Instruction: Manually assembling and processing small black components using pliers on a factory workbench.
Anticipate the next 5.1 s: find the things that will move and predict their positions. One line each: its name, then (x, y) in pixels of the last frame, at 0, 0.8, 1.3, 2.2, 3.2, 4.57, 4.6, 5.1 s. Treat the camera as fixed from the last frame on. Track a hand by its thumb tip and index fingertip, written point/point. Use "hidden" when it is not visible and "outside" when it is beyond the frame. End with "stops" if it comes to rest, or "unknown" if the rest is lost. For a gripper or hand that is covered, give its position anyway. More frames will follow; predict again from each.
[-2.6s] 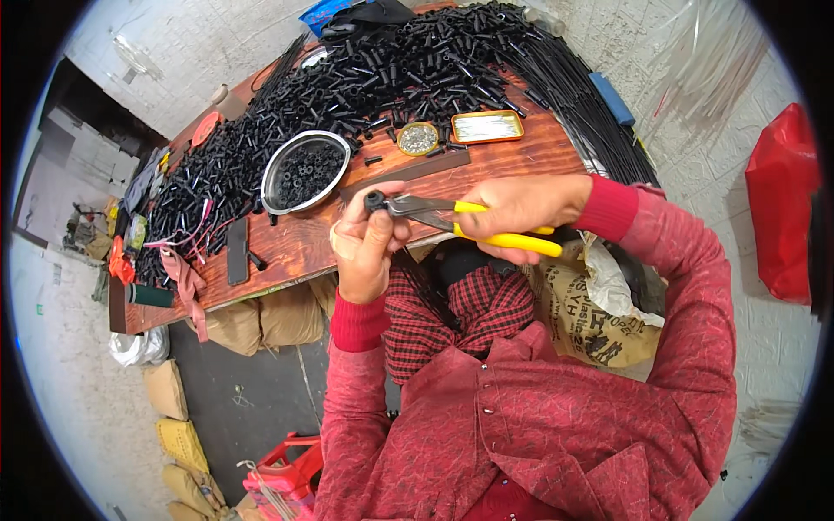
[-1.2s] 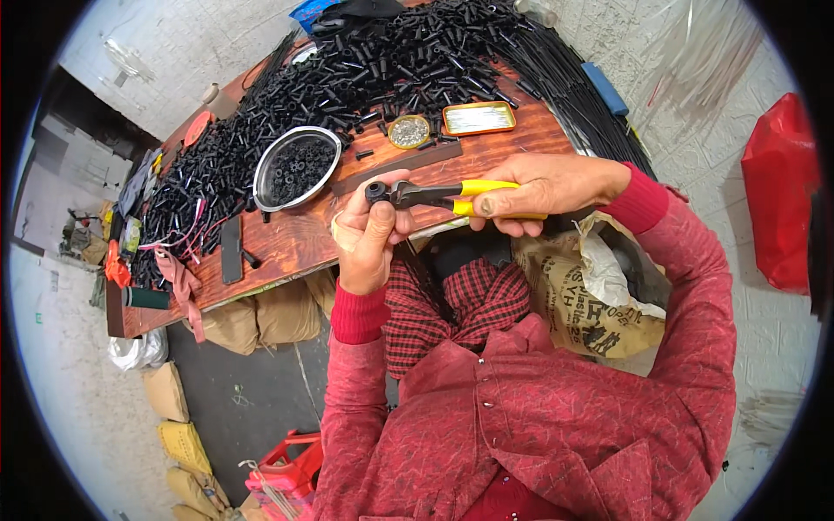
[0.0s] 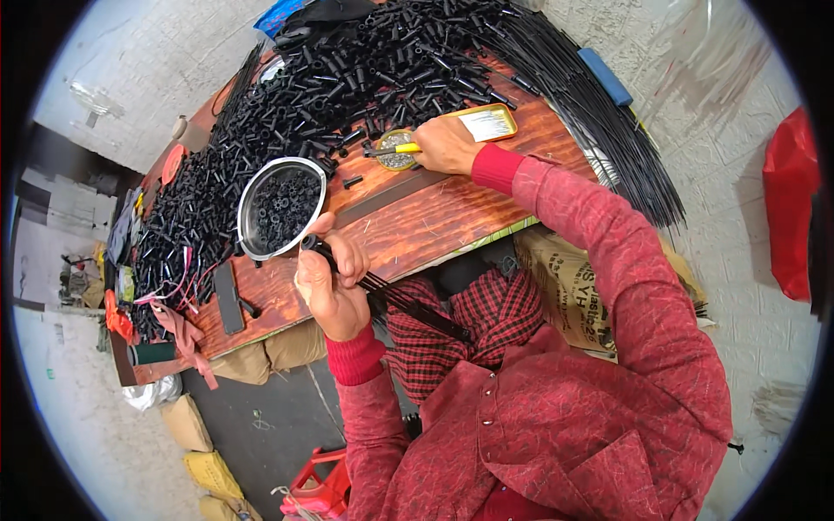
yellow-handled cutting pliers: (405, 148) (382, 147) (378, 142) (381, 195) (397, 192) (396, 224) (397, 225) (401, 262)
black umbrella rib assembly with plastic hub: (379, 287) (367, 276) (385, 284) (398, 310) (407, 302) stops
left hand: (301, 252)/(328, 213) (294, 244)/(323, 207) (320, 234)/(340, 198) (354, 246)/(357, 239) (350, 259)/(352, 210) (363, 264)/(358, 218) (364, 264)/(357, 218) (362, 257)/(370, 241)
right hand: (421, 152)/(427, 147) (398, 152)/(406, 144) (368, 173)/(372, 180) (369, 233)/(376, 221) (375, 241)/(364, 241) (378, 242)/(370, 230) (379, 240)/(371, 226) (392, 257)/(392, 239)

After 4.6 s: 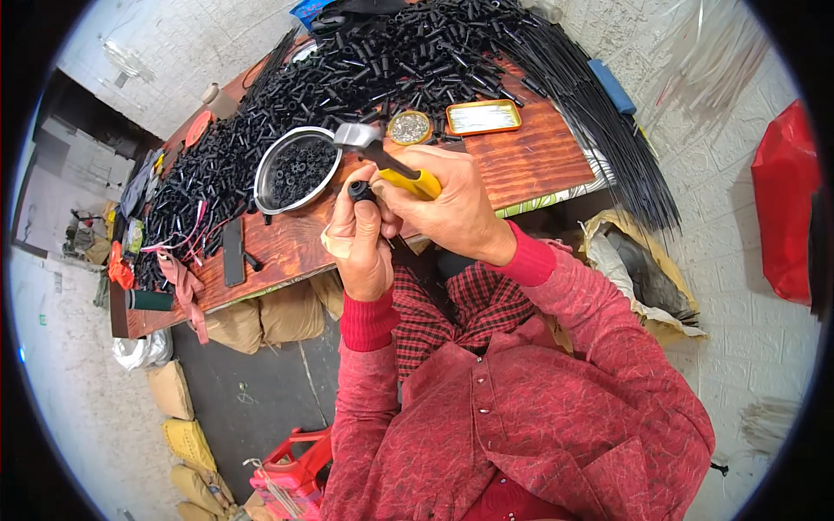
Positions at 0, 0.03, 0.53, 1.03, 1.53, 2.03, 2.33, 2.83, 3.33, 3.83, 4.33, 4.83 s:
yellow-handled cutting pliers: (397, 171) (399, 171) (397, 201) (400, 178) (438, 188) (438, 184) (436, 186) (432, 201) (406, 164) (390, 197) (400, 154) (398, 154)
left hand: (364, 201)/(367, 168) (365, 200)/(366, 168) (365, 197)/(374, 188) (379, 201)/(385, 196) (386, 210)/(392, 208) (388, 211)/(393, 206) (385, 211)/(391, 205) (380, 215)/(387, 204) (374, 213)/(382, 213) (376, 206)/(383, 205) (351, 201)/(366, 167) (355, 203)/(364, 167)
right hand: (380, 183)/(375, 173) (381, 181)/(376, 169) (390, 197)/(392, 180) (411, 205)/(407, 198) (454, 208)/(449, 212) (447, 201)/(455, 209) (442, 203)/(455, 209) (417, 205)/(453, 228) (400, 210)/(404, 196) (399, 203)/(390, 186) (374, 187)/(370, 195) (371, 188)/(362, 193)

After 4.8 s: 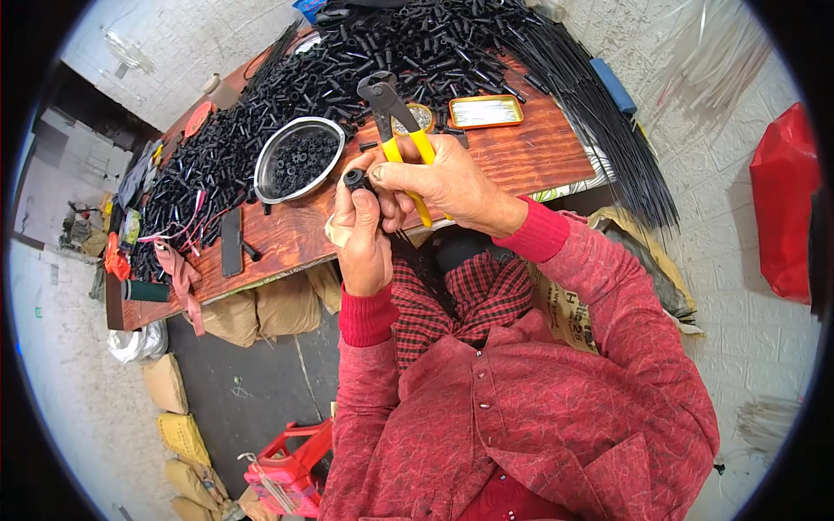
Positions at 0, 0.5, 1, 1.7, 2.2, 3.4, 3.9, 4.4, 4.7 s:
yellow-handled cutting pliers: (404, 141) (405, 140) (396, 135) (426, 178) (427, 174) (429, 168) (472, 176) (490, 169) (457, 181)
black umbrella rib assembly with plastic hub: (403, 246) (405, 246) (403, 247) (405, 254) (401, 261) (407, 248) (431, 230) (335, 350) hidden
left hand: (360, 188)/(369, 153) (358, 187)/(372, 153) (362, 189)/(370, 153) (360, 179)/(367, 158) (362, 186)/(367, 163) (354, 184)/(379, 162) (429, 284)/(426, 269) (342, 386)/(341, 388) (337, 330)/(326, 329)
right hand: (376, 174)/(367, 179) (378, 176)/(371, 174) (375, 169)/(374, 173) (436, 198)/(454, 185) (429, 190)/(445, 200) (446, 173)/(448, 158) (481, 187)/(487, 168) (489, 186)/(486, 157) (494, 183)/(497, 157)

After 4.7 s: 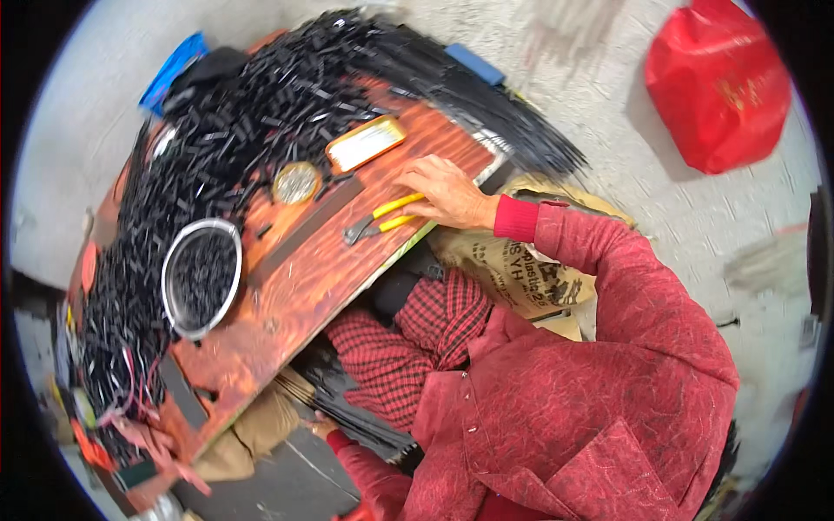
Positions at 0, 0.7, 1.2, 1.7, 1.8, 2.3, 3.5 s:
yellow-handled cutting pliers: (387, 216) (410, 204) stops
bunch of loose black umbrella ribs: hidden hidden hidden (484, 80) (482, 73) (472, 42) (473, 224)
left hand: (324, 401)/(313, 404) (336, 388)/(337, 382) (340, 387)/(340, 384) (344, 390)/(343, 387) (343, 392)/(343, 389) (343, 390)/(343, 388) (486, 428)/(490, 412)
right hand: (423, 202)/(416, 176) (470, 112)/(480, 104) (467, 99)/(471, 98) (479, 88)/(479, 88) (476, 83)/(480, 81) (466, 40)/(474, 44) (526, 254)/(523, 269)

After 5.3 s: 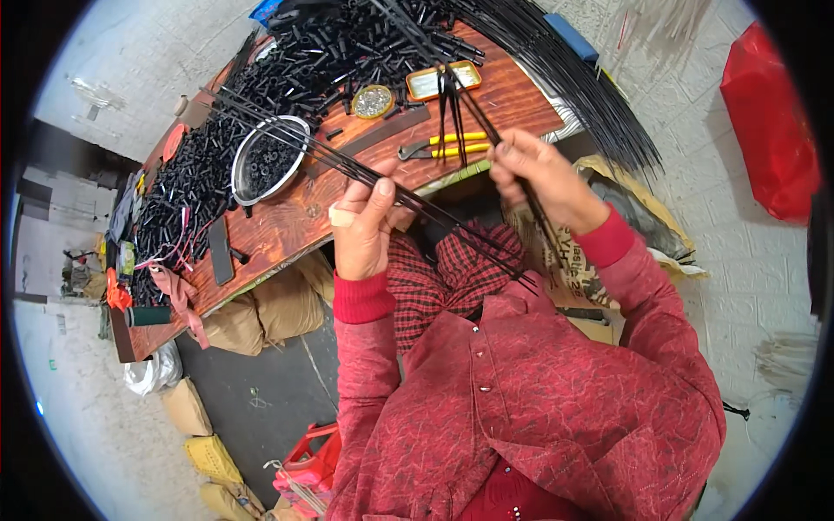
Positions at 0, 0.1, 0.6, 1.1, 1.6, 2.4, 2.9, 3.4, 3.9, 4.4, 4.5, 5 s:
bunch of loose black umbrella ribs: (391, 191) (392, 189) (419, 171) (389, 194) (371, 205) (406, 174) (410, 181) (411, 185) (410, 182) (417, 175) (415, 177) (408, 183)
left hand: (384, 184)/(389, 164) (384, 180)/(385, 157) (405, 171)/(403, 151) (387, 179)/(381, 156) (362, 192)/(357, 171) (394, 175)/(395, 161) (405, 181)/(401, 171) (408, 182)/(401, 171) stops
right hand: (495, 154)/(486, 165) (507, 145)/(500, 155) (454, 205)/(445, 198) (495, 161)/(492, 175) (499, 169)/(503, 181) (459, 201)/(460, 210) (453, 211)/(471, 225) (464, 194)/(459, 207) (476, 186)/(462, 201) (466, 212)/(468, 231) (462, 215)/(471, 234) (459, 218)/(470, 233)

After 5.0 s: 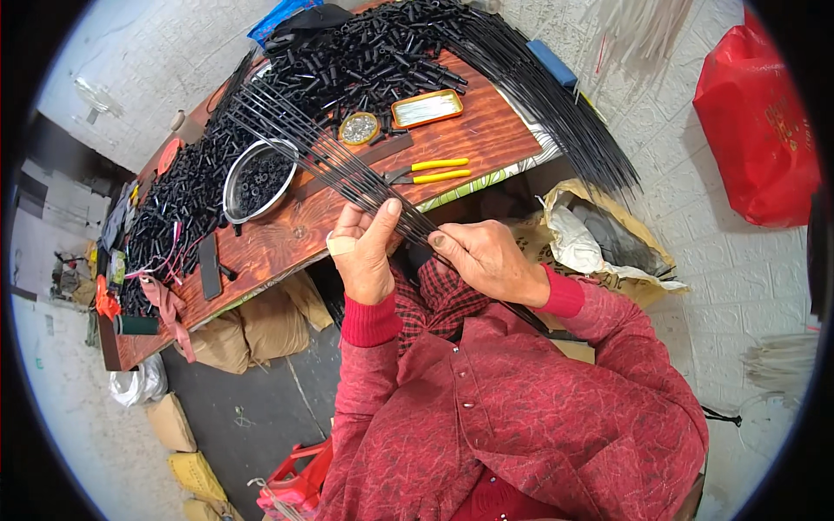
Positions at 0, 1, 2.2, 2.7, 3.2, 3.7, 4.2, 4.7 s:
bunch of loose black umbrella ribs: (388, 204) (369, 199) (392, 246) (389, 238) (388, 237) (403, 169) (349, 207) (356, 229)
left hand: (393, 203)/(383, 188) (377, 192)/(364, 180) (364, 202)/(408, 188) (393, 240)/(411, 215) (380, 240)/(406, 207) (405, 251)/(413, 244) (345, 165)/(351, 152) (339, 163)/(347, 146)
right hand: (436, 238)/(447, 253) (482, 101)/(486, 104) (396, 248)/(400, 276) (398, 245)/(394, 265) (397, 243)/(389, 264) (402, 171)/(389, 203) (361, 210)/(361, 223) (373, 236)/(367, 247)

